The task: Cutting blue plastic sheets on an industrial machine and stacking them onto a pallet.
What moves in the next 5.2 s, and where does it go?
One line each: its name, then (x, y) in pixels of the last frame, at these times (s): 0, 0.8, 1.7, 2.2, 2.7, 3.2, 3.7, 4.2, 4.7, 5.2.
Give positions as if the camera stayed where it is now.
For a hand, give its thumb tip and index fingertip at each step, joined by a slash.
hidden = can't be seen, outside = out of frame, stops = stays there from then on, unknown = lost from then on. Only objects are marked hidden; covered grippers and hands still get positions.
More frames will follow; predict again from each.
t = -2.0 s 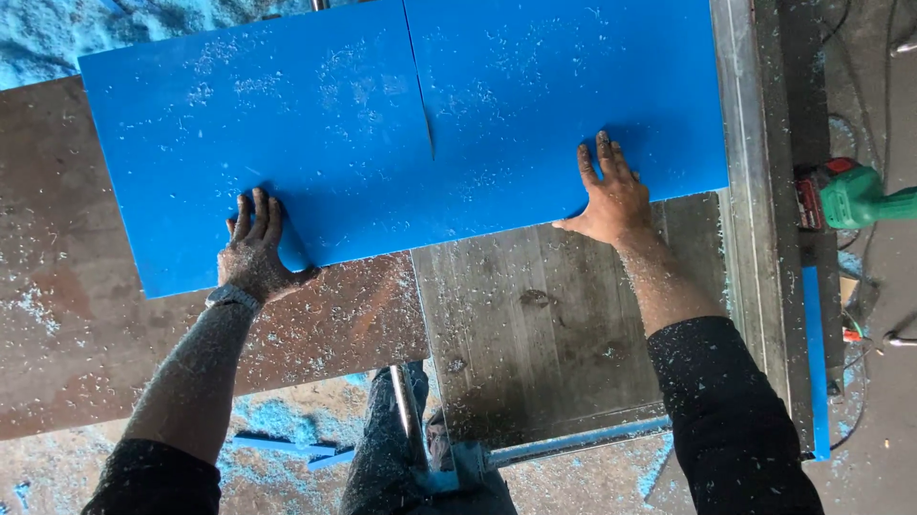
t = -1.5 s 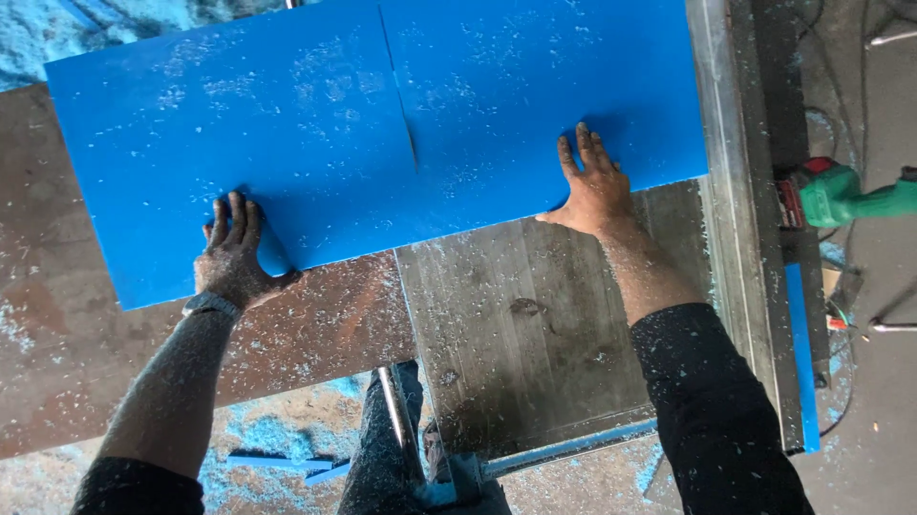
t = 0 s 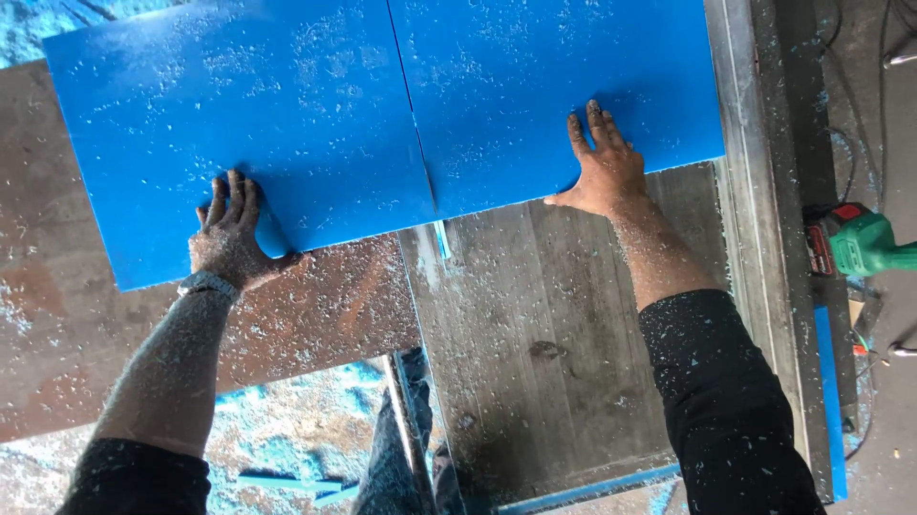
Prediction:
blue plastic sheet: (244, 129) (227, 108) (230, 59) (258, 95) (260, 133) (217, 217) (257, 218) (479, 388) (528, 432) (598, 394)
blue plastic sheet: (562, 93) outside stops
rusty sliding saw table: (115, 322) (86, 264) stops
left hand: (304, 263)/(248, 181) (287, 228)/(227, 150) (306, 172)/(250, 102) (141, 11)/outside (93, 33)/(72, 86) (97, 208)/(112, 238) (83, 230)/(118, 254) (402, 330)/(392, 316) (429, 393)/(411, 384) (433, 392)/(433, 388)
right hand: (550, 204)/(574, 113) (618, 81)/(643, 67) unknown

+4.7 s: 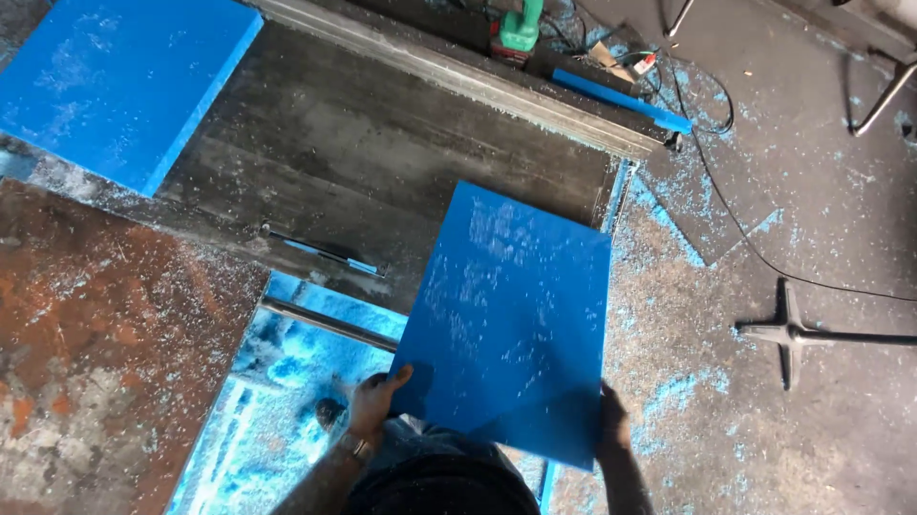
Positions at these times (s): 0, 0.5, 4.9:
blue plastic sheet: (509, 322) (526, 255) hidden
left hand: (406, 368)/(402, 385) (415, 369)/(422, 372) outside
right hand: (605, 389)/(574, 390) (568, 348)/(552, 335) unknown

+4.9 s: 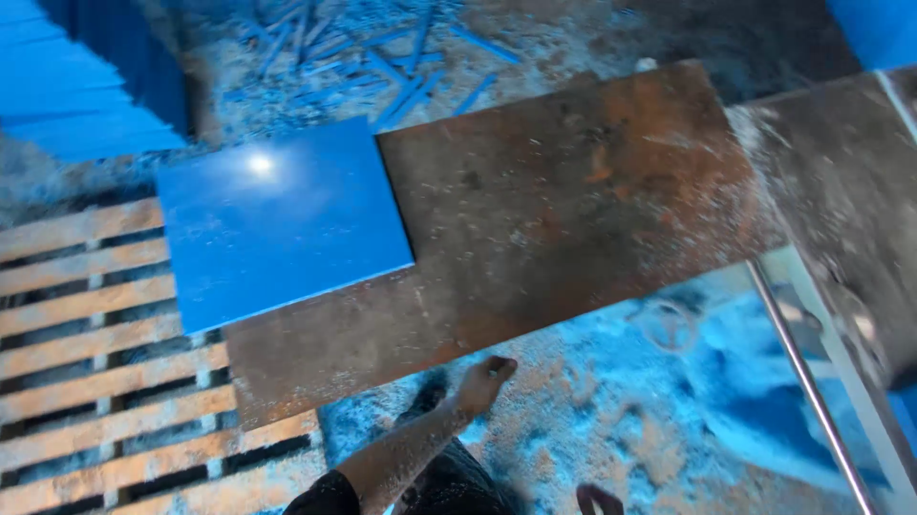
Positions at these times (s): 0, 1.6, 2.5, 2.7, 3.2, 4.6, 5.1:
left hand: (509, 366)/(507, 364) outside outside outside outside outside outside

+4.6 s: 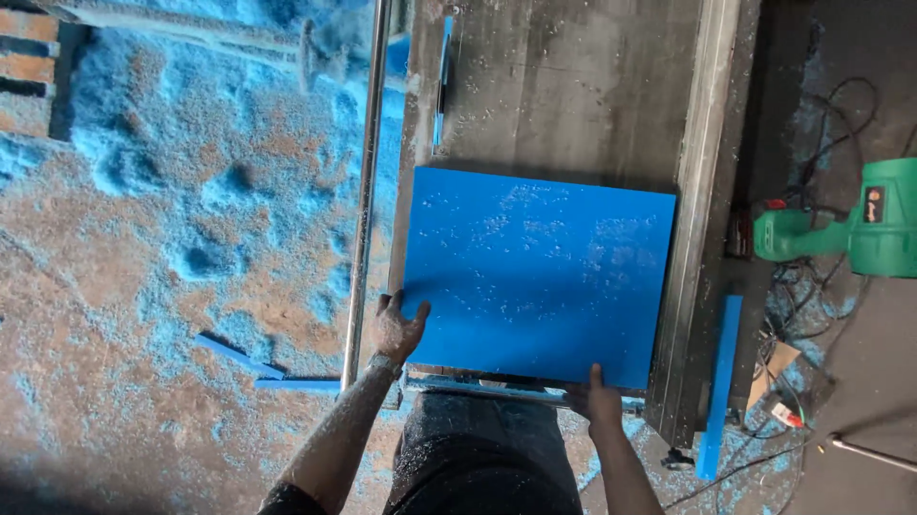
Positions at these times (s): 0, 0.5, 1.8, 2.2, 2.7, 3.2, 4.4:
blue plastic sheet: (537, 275) (539, 256) (516, 238) (520, 241) (528, 235) (527, 237) (530, 208)
left hand: (428, 305)/(399, 289) (436, 289)/(399, 271) (495, 339)/(489, 267) (499, 341)/(491, 268) (504, 336)/(495, 264) (509, 337)/(497, 263) (513, 315)/(504, 242)
right hand: (593, 364)/(580, 378) (601, 347)/(587, 360) (544, 340)/(571, 284) (544, 339)/(575, 284) (546, 339)/(576, 283) (551, 336)/(582, 280) (558, 317)/(586, 260)

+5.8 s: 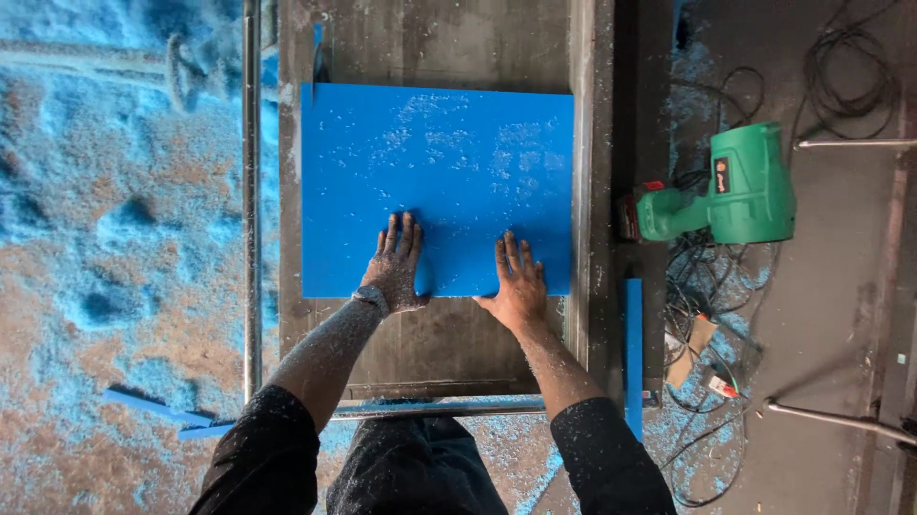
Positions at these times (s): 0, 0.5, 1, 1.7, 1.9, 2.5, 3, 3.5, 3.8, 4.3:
blue plastic sheet: (437, 192) (431, 188) (408, 169) (377, 147) (375, 139) (412, 111) (403, 72) (406, 52) (410, 51) (405, 15)
left hand: (430, 301)/(415, 225) (431, 297)/(410, 221) (433, 286)/(410, 210) (416, 276)/(401, 199) (412, 269)/(395, 190) (425, 248)/(402, 164) (427, 222)/(399, 135) (427, 203)/(402, 115) (427, 199)/(403, 110) (421, 170)/(398, 77)
right hand: (475, 298)/(500, 237) (476, 293)/(498, 230) (477, 282)/(496, 220) (461, 278)/(487, 217) (458, 269)/(482, 207) (470, 242)/(494, 177) (471, 216)/(489, 148) (472, 197)/(493, 131) (473, 194)/(494, 126) (470, 164)/(489, 93)

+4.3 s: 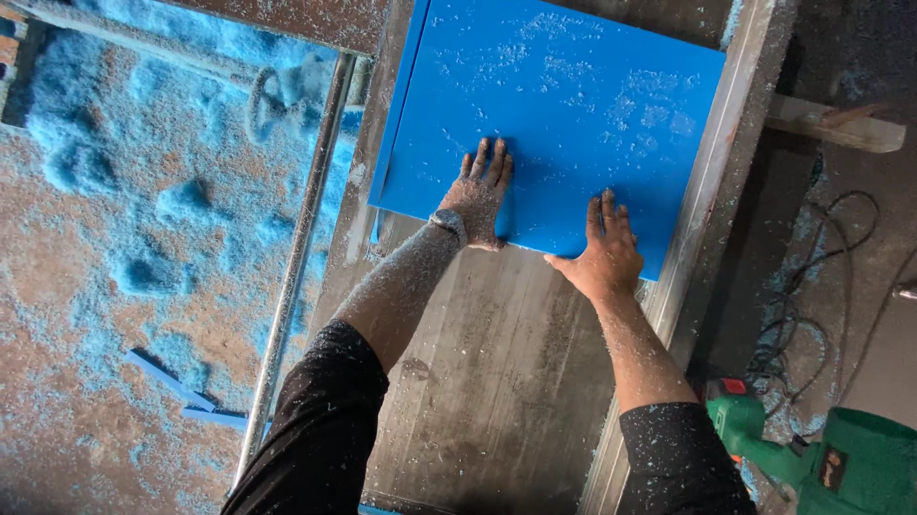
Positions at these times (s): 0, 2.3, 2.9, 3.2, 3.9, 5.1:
blue plastic sheet: (549, 129) outside outside outside outside outside
thin blue plastic strip: (400, 100) (400, 100) (400, 100) (400, 100) (394, 156) hidden
left hand: (498, 252)/(505, 155) (150, 381)/(167, 381) (30, 202)/(51, 207) (144, 117)/(155, 93) (412, 85)/(432, 87) outside
right hand: (551, 259)/(595, 196) (243, 363)/(258, 345) (269, 314)/(282, 328) (261, 308)/(248, 320) (225, 283)/(222, 283) unknown

